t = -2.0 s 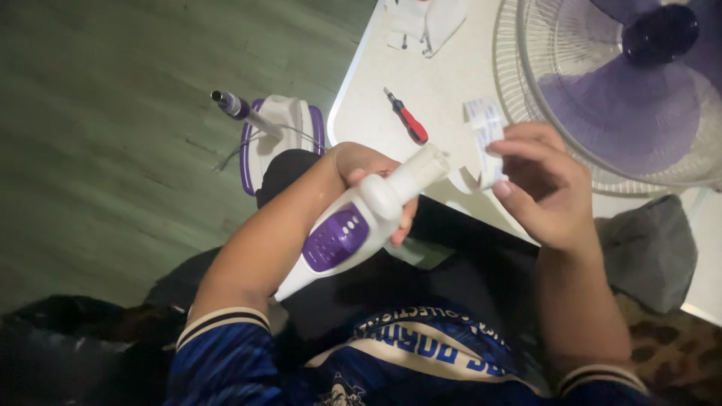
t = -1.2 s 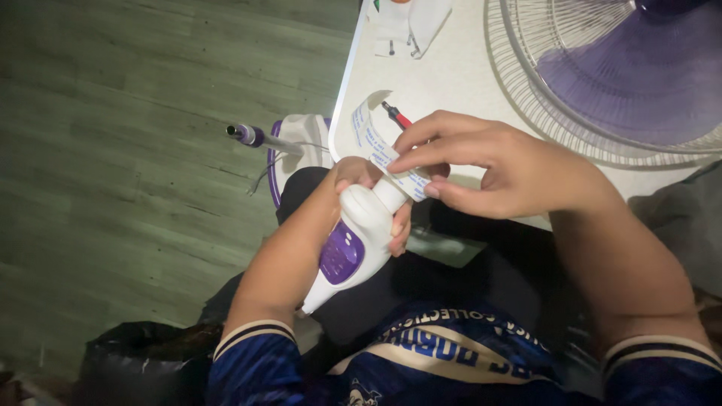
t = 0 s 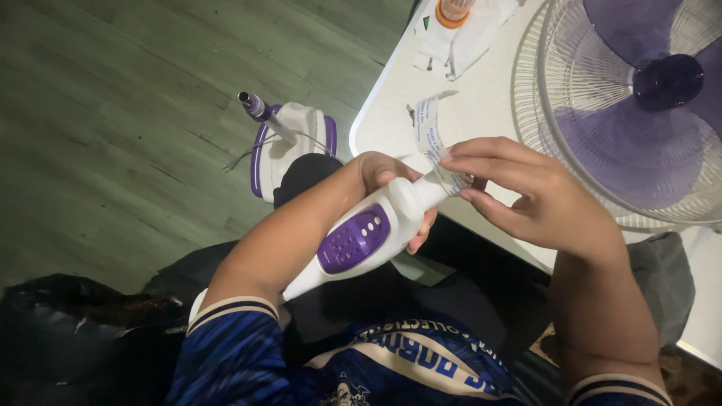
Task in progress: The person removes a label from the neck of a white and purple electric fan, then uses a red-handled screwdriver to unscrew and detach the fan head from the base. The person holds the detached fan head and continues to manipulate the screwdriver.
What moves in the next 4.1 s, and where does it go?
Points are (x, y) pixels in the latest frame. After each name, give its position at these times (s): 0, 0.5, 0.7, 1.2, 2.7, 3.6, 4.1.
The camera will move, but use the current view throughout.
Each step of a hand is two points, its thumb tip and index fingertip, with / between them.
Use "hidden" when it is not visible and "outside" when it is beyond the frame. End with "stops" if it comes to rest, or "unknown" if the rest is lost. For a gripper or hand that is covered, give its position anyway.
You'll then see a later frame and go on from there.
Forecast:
white label strip with blue print: (435, 147) (435, 148) (436, 147) (441, 145) (437, 146) (449, 165) (456, 172)
left hand: (383, 176)/(425, 226) (389, 175)/(428, 225) (389, 175)/(428, 225) (390, 177)/(431, 226) (392, 178)/(430, 227) (401, 197)/(439, 237) (454, 206)/(444, 247)
right hand: (467, 199)/(445, 164) (467, 204)/(448, 170) (467, 201)/(449, 167) (466, 194)/(452, 163) (457, 202)/(453, 174) (466, 211)/(453, 168) (472, 218)/(460, 169)

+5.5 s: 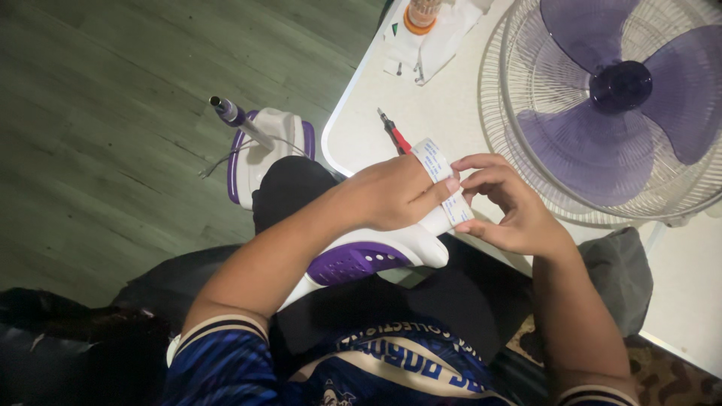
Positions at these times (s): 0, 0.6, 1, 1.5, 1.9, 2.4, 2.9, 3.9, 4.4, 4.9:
white label strip with blue print: (442, 183) (445, 184) (450, 189) (445, 187) (443, 188) (441, 187) (441, 187) (445, 200) stops
left hand: (453, 185)/(445, 197) (458, 193)/(446, 196) (459, 181)/(434, 209) (448, 176)/(432, 206) (447, 187)/(419, 213) (440, 179)/(416, 207) (438, 176)/(422, 207) (442, 183)/(430, 216) (449, 185)/(435, 218) (448, 181)/(440, 211)
right hand: (462, 232)/(465, 187) (462, 231)/(461, 201) (462, 234)/(460, 204) (460, 231)/(456, 198) (460, 233)/(455, 201) (458, 224)/(453, 197) (453, 216)/(456, 195) (466, 231)/(457, 205) (464, 239)/(470, 195) (459, 228)/(451, 199)

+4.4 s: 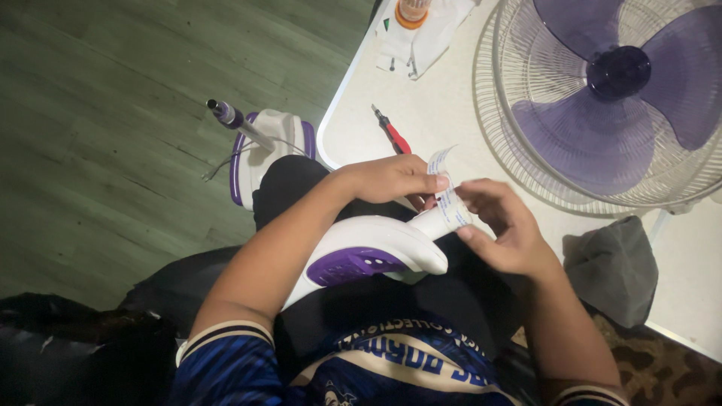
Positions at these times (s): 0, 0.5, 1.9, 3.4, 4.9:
white and purple fan control housing: (362, 249) (363, 244) (361, 255) (356, 246) (349, 242)
white label strip with blue print: (446, 194) (445, 192) (432, 205) (429, 200) (417, 190)
left hand: (444, 178)/(432, 211) (444, 174)/(437, 204) (437, 236)/(417, 205) (430, 223)/(417, 199) (413, 215)/(395, 197)
right hand: (462, 232)/(465, 188) (455, 221)/(447, 193) (441, 217)/(438, 196) (445, 214)/(440, 212) (420, 211)/(410, 168)

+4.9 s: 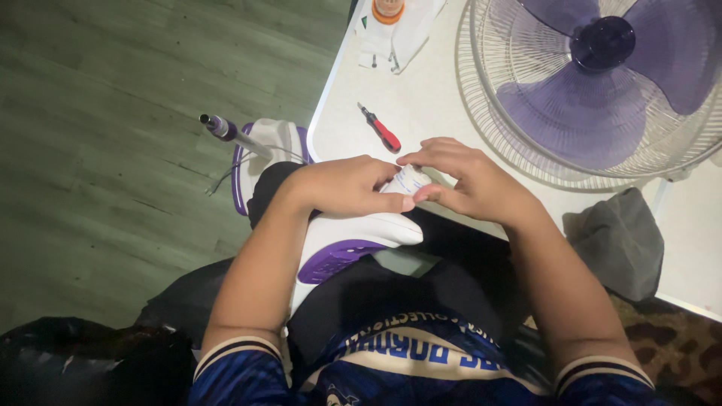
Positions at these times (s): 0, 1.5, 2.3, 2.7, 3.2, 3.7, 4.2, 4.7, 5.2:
white label strip with blue print: (411, 180) (421, 186) (422, 182) (428, 180) (426, 179) (424, 185) stops
left hand: (408, 206)/(391, 190) (408, 171)/(414, 217) (411, 167)/(415, 204) (427, 163)/(434, 199) (422, 173)/(425, 190) (425, 218)/(418, 202) stops
right hand: (415, 202)/(401, 160) (428, 205)/(412, 165) (460, 207)/(447, 194) (447, 209)/(440, 203) (451, 216)/(450, 209) (458, 215)/(447, 209) (448, 216)/(440, 215) (454, 227)/(442, 217) (457, 216)/(448, 211)

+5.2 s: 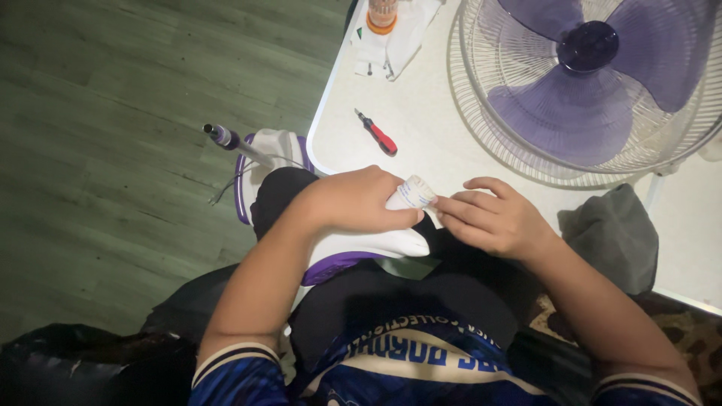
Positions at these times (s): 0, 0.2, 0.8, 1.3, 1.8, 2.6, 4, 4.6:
white and purple fan control housing: (354, 247) (357, 249) (406, 243) (389, 235) (382, 244) (373, 249) (367, 250) (366, 246)
white label strip with blue print: (416, 193) (417, 192) (441, 197) (447, 200) (448, 205) (433, 204) (430, 204) (427, 195)
left hand: (416, 218)/(415, 202) (416, 214)/(391, 199) (443, 206)/(426, 177) (448, 202)/(443, 181) (452, 200)/(446, 191) (448, 236)/(449, 171) (442, 229)/(451, 178) (443, 216)/(442, 164)
right hand: (452, 218)/(443, 213) (463, 214)/(443, 206) (476, 211)/(454, 196) (474, 207)/(457, 198) (471, 208)/(456, 200) (444, 216)/(449, 204) (447, 219)/(445, 212) (427, 197)/(438, 177)

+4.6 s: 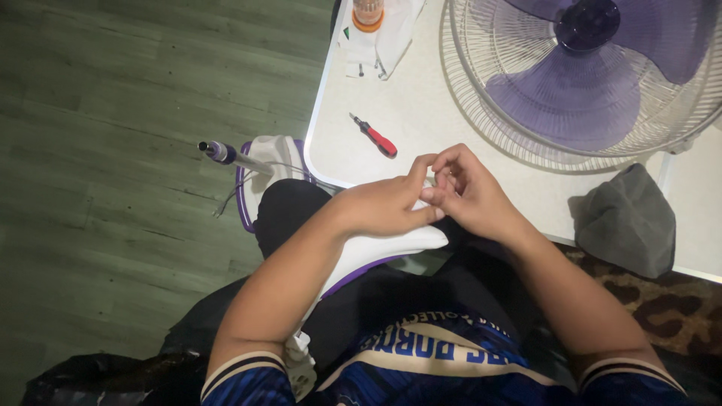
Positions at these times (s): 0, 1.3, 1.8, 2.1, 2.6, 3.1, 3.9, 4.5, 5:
white label strip with blue print: (426, 192) (431, 193) (434, 191) (434, 197) (423, 197) (430, 200) (432, 206) (433, 211) (441, 208)
left hand: (443, 212)/(438, 159) (429, 241)/(402, 227) (436, 238)/(412, 214) (448, 219)/(416, 215) (434, 206)/(412, 207) (421, 201)/(421, 206) (426, 200)/(425, 201) (422, 196)/(430, 210) (429, 200)/(431, 208)
right hand: (427, 194)/(436, 173) (428, 203)/(424, 179) (433, 196)/(429, 179) (443, 197)/(431, 182) (426, 189)/(430, 186) (434, 197)/(428, 188) (424, 187)/(430, 194) (450, 215)/(427, 194) (430, 207)/(433, 200)

